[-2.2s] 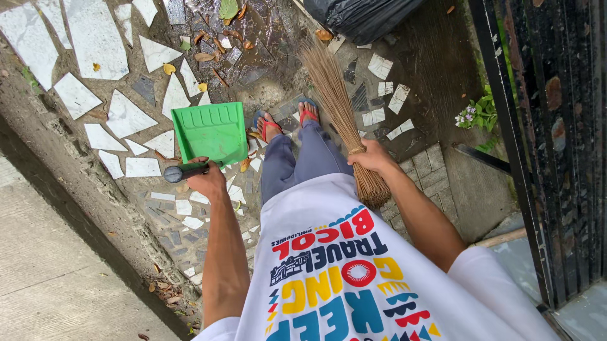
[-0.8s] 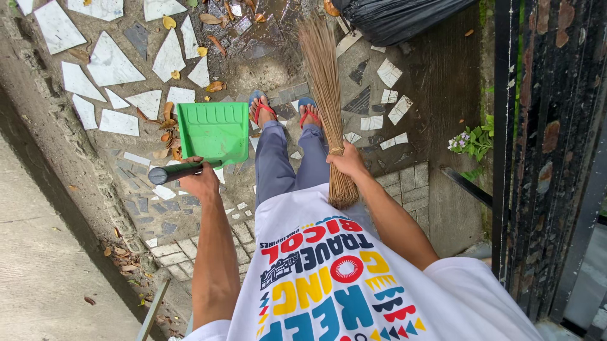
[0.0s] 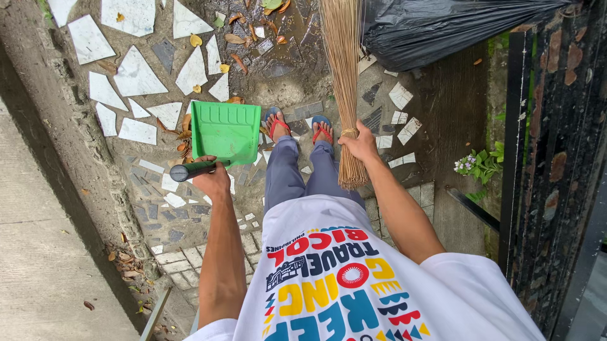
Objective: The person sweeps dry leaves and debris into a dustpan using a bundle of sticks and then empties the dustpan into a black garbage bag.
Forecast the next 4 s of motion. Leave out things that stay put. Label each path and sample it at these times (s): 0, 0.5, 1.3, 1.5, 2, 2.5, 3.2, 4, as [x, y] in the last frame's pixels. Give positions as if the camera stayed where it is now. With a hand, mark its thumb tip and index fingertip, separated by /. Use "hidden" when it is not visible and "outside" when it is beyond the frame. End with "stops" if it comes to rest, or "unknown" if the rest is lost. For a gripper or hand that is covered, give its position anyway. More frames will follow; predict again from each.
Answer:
green dustpan with black handle: [225, 135] [209, 114] [206, 64] [208, 50] [219, 34] [223, 26] [216, 51] [223, 44]
stick bundle broom: [345, 85] [291, 81] outside outside outside outside outside outside
left hand: [217, 161]/[213, 158] [200, 147]/[194, 146] [203, 99]/[197, 98] [207, 90]/[201, 88] [212, 73]/[206, 70] [223, 72]/[216, 69] [227, 97]/[218, 96] [228, 91]/[220, 89]
right hand: [340, 142]/[352, 121] [326, 133]/[319, 111] outside outside outside outside outside outside

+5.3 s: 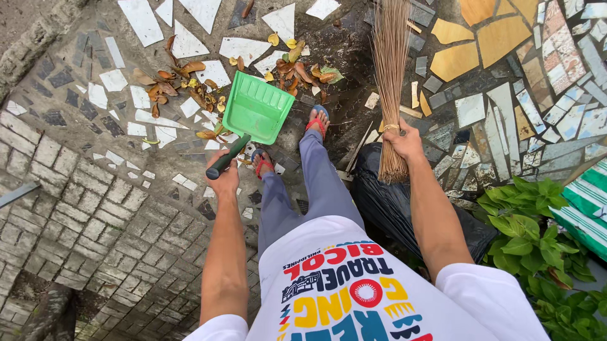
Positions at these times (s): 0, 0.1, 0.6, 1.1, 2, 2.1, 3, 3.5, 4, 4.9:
green dustpan with black handle: [256, 111] [251, 113] [236, 120] [215, 130] [200, 136] [202, 138] [205, 143] [200, 146] [182, 151] [171, 155]
stick bundle broom: [391, 83] [352, 91] [366, 126] [288, 168] [278, 190] [301, 189] [332, 162] [283, 196] [258, 181] [250, 191]
pile of dry leaves: [302, 73] [302, 73] [302, 73] [302, 73] [204, 134] [205, 137] [208, 142] [197, 143] [181, 150] [170, 154]
left hand: [234, 159]/[228, 151] [233, 162]/[227, 154] [221, 169]/[215, 162] [211, 169]/[206, 162] [198, 172]/[193, 165] [199, 171]/[194, 164] [186, 182]/[183, 176] [190, 184]/[187, 178] [177, 191]/[172, 185] [175, 189]/[170, 183]
right hand: [383, 139]/[393, 121] [353, 144]/[362, 126] [382, 194]/[390, 164] [312, 216]/[318, 188] [299, 247]/[305, 217] [317, 254]/[326, 224] [321, 207]/[331, 190] [309, 258]/[316, 227] [278, 228]/[287, 200] [287, 247]/[290, 215]

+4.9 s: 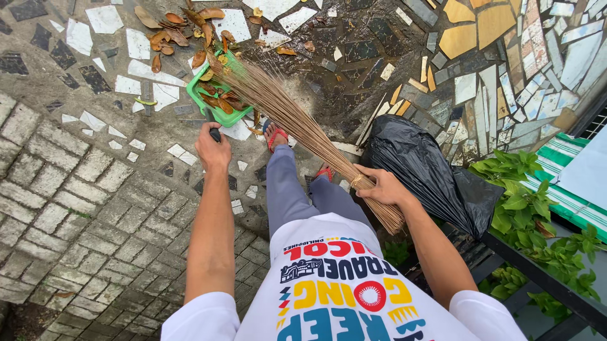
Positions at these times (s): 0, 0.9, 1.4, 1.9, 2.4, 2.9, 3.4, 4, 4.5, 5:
green dustpan with black handle: [221, 92] [198, 100] [202, 92] [203, 78] [199, 76] [205, 70] [211, 69] [210, 85] [197, 116] [190, 137]
stick bundle broom: [311, 138] [326, 122] outside [313, 48] outside outside [337, 73] [324, 108] [299, 38] [265, 103]
pile of dry leaves: [220, 91] [198, 98] [199, 90] [199, 74] [198, 70] [205, 63] [212, 64] [211, 82] [197, 117] [189, 137]
left hand: [221, 135]/[217, 127] [205, 135]/[197, 131] [211, 150]/[199, 144] [211, 136]/[199, 130] [218, 137]/[206, 133] [213, 129]/[203, 125] [218, 123]/[208, 118] [218, 132]/[208, 126] [203, 187]/[194, 185] [211, 185]/[202, 184]
right hand: [358, 194]/[355, 162] [379, 171]/[374, 139] [362, 22]/outside [387, 74]/[367, 45] [340, 1]/outside [400, 23]/outside [408, 105]/[390, 77] [381, 140]/[367, 112] [324, 88]/[328, 54] [327, 124]/[308, 97]

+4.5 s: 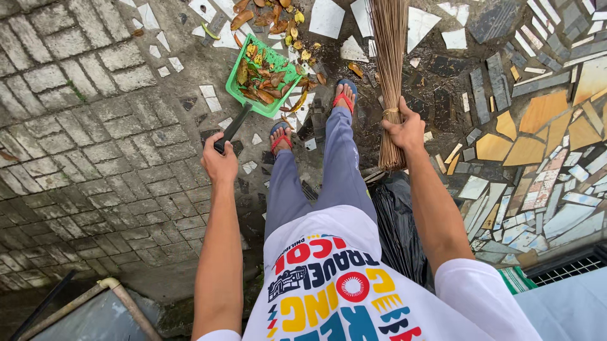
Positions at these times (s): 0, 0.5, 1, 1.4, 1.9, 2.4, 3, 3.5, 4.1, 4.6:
green dustpan with black handle: [263, 79] [241, 90] [230, 95] [223, 101] [239, 100] [244, 101] [243, 103] [240, 110] [265, 113] [292, 114]
stick bundle broom: [391, 71] [326, 104] [351, 93] [297, 158] [357, 143] [369, 168] [364, 168] [298, 162] [437, 206] [392, 211]
pile of dry leaves: [263, 79] [240, 90] [229, 93] [222, 97] [242, 97] [247, 97] [247, 100] [241, 107] [269, 110] [294, 112]
left hand: [227, 143]/[220, 135] [232, 144]/[224, 138] [213, 155]/[207, 146] [210, 149]/[206, 139] [199, 153]/[199, 142] [214, 146]/[211, 134] [214, 147]/[209, 135] [208, 152]/[199, 135] [219, 157]/[220, 149] [260, 162]/[262, 155]
right hand: [383, 124]/[405, 99] [368, 156]/[365, 123] [350, 151]/[368, 128] [327, 217]/[334, 184] [341, 179]/[361, 169] [352, 226]/[372, 207] [363, 237]/[381, 214] [317, 215]/[326, 190] [407, 223]/[410, 223] [397, 271]/[405, 246]

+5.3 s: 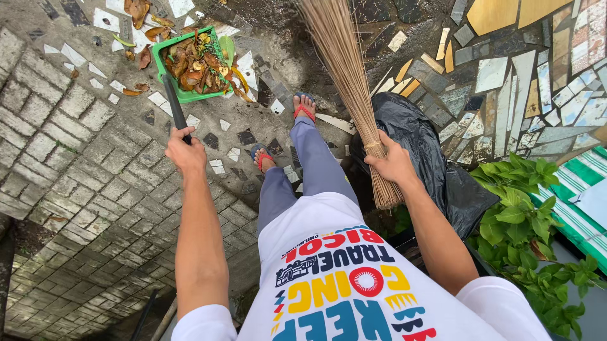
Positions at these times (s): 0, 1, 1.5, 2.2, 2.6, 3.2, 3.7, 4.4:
green dustpan with black handle: [193, 66] [133, 113] [123, 128] [109, 130] [114, 137] [111, 148] [120, 135] [127, 120]
stick bundle broom: [358, 99] [279, 131] [201, 183] [170, 187] [230, 152] [179, 193] [168, 28] [187, 37]
pile of dry leaves: [194, 64] [133, 111] [122, 126] [110, 129] [113, 137] [111, 149] [119, 135] [126, 120]
left hand: [193, 142]/[193, 130] [110, 163]/[108, 158] [123, 167]/[120, 163] [108, 168]/[105, 165] [103, 180]/[100, 177] [108, 186]/[106, 184] [141, 191]/[138, 191] [160, 177]/[153, 177]
right hand: [365, 161]/[374, 130] [274, 175]/[281, 165] [222, 241]/[230, 211] [186, 223]/[191, 218] [229, 194]/[236, 186] [196, 228]/[205, 221] [186, 65]/[191, 26] [260, 70]/[234, 29]

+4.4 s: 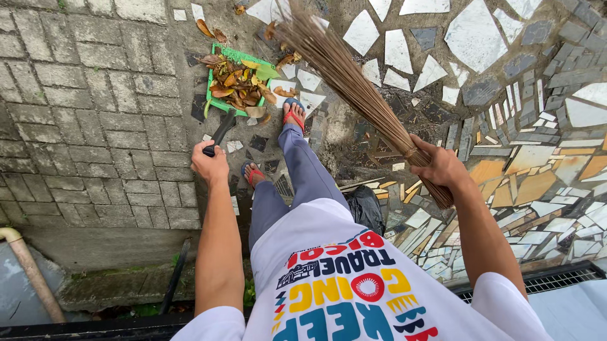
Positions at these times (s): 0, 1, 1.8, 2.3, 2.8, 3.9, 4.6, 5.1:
green dustpan with black handle: [237, 83] [238, 97] [236, 105] [225, 122] [221, 129] [213, 134] [208, 137] [208, 142]
stick bundle broom: [370, 104] [384, 93] [382, 125] [330, 167] [306, 153] [258, 90] [242, 40] [289, 20]
pile of dry leaves: [236, 82] [239, 96] [237, 104] [226, 121] [222, 129] [213, 134] [209, 136] [208, 142]
left hand: [218, 148]/[211, 143] [213, 159]/[208, 153] [193, 171]/[185, 163] [204, 168]/[195, 159] [207, 167]/[197, 158] [232, 196]/[220, 195] [232, 191]/[223, 192] [231, 190]/[222, 190]
right hand: [408, 173]/[408, 135] [377, 136]/[394, 113] [367, 174]/[388, 155] [356, 224]/[362, 194] [315, 200]/[329, 175] [313, 116]/[304, 94] [277, 63]/[271, 41] [343, 65]/[330, 22]

